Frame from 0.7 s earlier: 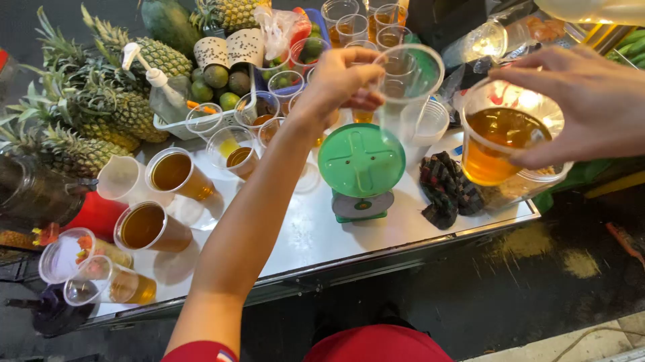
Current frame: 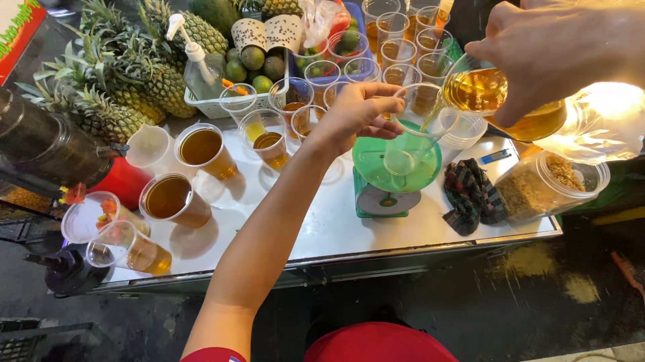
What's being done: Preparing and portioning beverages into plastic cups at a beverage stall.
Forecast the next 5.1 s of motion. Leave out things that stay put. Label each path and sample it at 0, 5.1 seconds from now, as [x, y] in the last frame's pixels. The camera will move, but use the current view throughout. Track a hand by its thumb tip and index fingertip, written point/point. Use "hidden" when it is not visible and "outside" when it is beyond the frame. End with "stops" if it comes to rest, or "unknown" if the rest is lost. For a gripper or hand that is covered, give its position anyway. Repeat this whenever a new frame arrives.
large clear plastic cup of tea: [504, 98] [569, 193]
small clear plastic cup: [413, 129] [422, 100]
left hand: [400, 104]/[404, 94] [444, 94]/[439, 88]
right hand: [501, 122]/[479, 50] [590, 226]/[585, 134]

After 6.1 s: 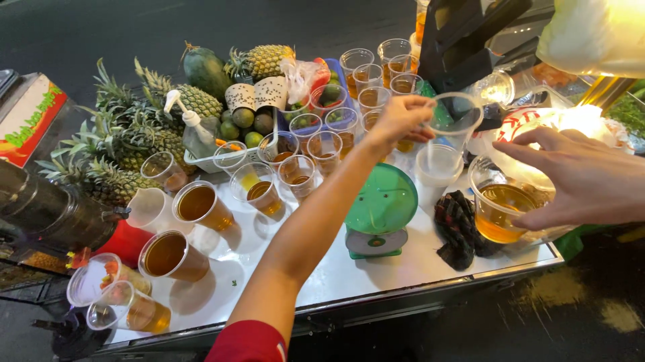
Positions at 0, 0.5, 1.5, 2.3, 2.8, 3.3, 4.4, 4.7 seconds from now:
large clear plastic cup of tea: [507, 196] [443, 132] [375, 123] [390, 122] [397, 121] [398, 120] [389, 124] [386, 124]
small clear plastic cup: [446, 133] [370, 156] [361, 167] stops
left hand: [431, 113]/[434, 105] [350, 136]/[356, 121] [343, 146]/[350, 135] [341, 140]/[349, 131] [342, 140]/[350, 131] [343, 140]/[351, 131] [347, 137]/[353, 131] [348, 138]/[353, 132]
right hand: [520, 224]/[500, 143] [462, 164]/[442, 84] [422, 151]/[383, 88] [437, 141]/[396, 87] [439, 142]/[413, 109] [437, 141]/[424, 119] [438, 141]/[380, 78] [436, 144]/[381, 82]

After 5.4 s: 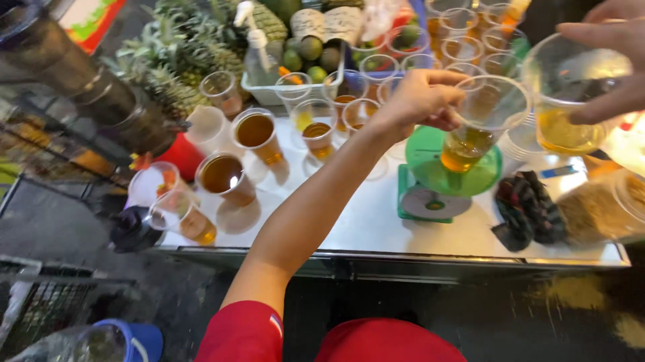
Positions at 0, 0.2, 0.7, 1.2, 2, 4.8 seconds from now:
large clear plastic cup of tea: [574, 96] [533, 100] [471, 119] [470, 123] [467, 128] [467, 128]
large clear plastic cup of tea: [258, 136] [258, 136] [258, 136] [258, 136] [270, 141] [589, 114]
small clear plastic cup: [480, 123] [430, 102] [305, 174] [262, 201] [204, 112] [263, 94]
left hand: [460, 94]/[468, 80] [402, 81]/[412, 61] [272, 168]/[276, 150] [228, 200]/[232, 181] [143, 106]/[149, 87] unknown
right hand: [575, 123]/[563, 29] [535, 133]/[532, 36] [472, 150]/[458, 61] [280, 147]/[253, 91] [264, 154]/[241, 108] [587, 132]/[589, 12]

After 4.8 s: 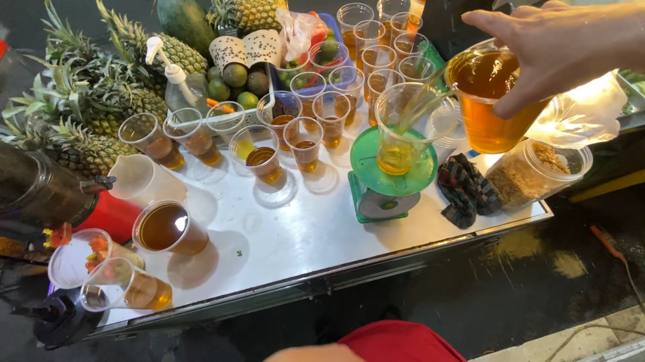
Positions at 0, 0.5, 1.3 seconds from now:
large clear plastic cup of tea: [496, 99] [484, 87] hidden
right hand: [499, 115]/[475, 16] [490, 119]/[462, 57] unknown

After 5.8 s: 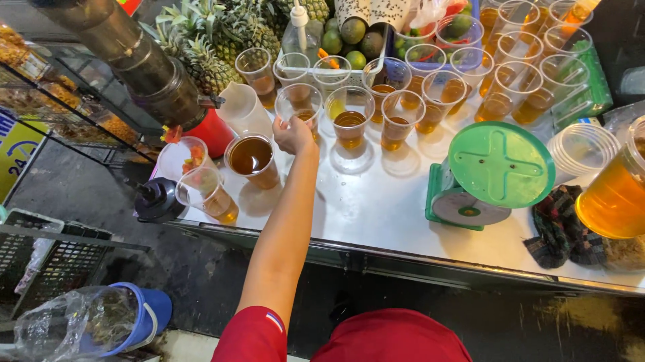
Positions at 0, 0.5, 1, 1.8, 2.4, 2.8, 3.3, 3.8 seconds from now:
small clear plastic cup: hidden hidden hidden [628, 146] [547, 126] [529, 132] [533, 137] [537, 136]
left hand: [294, 117]/[280, 114] [319, 137]/[321, 140] [594, 139]/[582, 133] [637, 112]/[633, 106] [540, 92]/[539, 77] [527, 98]/[532, 84] [525, 99]/[528, 86] [524, 93]/[527, 85]

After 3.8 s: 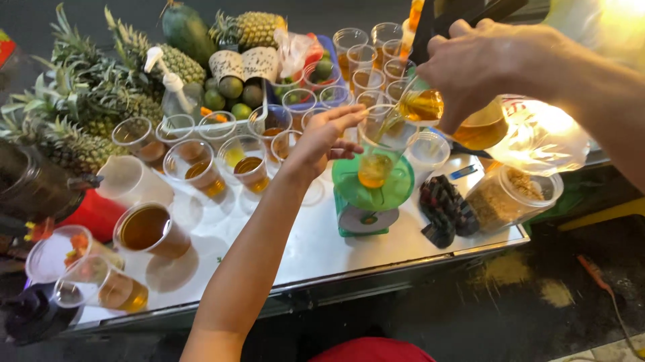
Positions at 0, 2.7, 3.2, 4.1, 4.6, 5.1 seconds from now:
large clear plastic cup of tea: [453, 109] hidden hidden [280, 210] [295, 213] [357, 212]
small clear plastic cup: [382, 145] [362, 133] [225, 207] [224, 205] [224, 205] hidden
left hand: [358, 116]/[363, 109] [332, 117]/[335, 110] [202, 202]/[203, 194] [211, 247]/[219, 247] [269, 272]/[273, 274] [400, 275]/[403, 283]

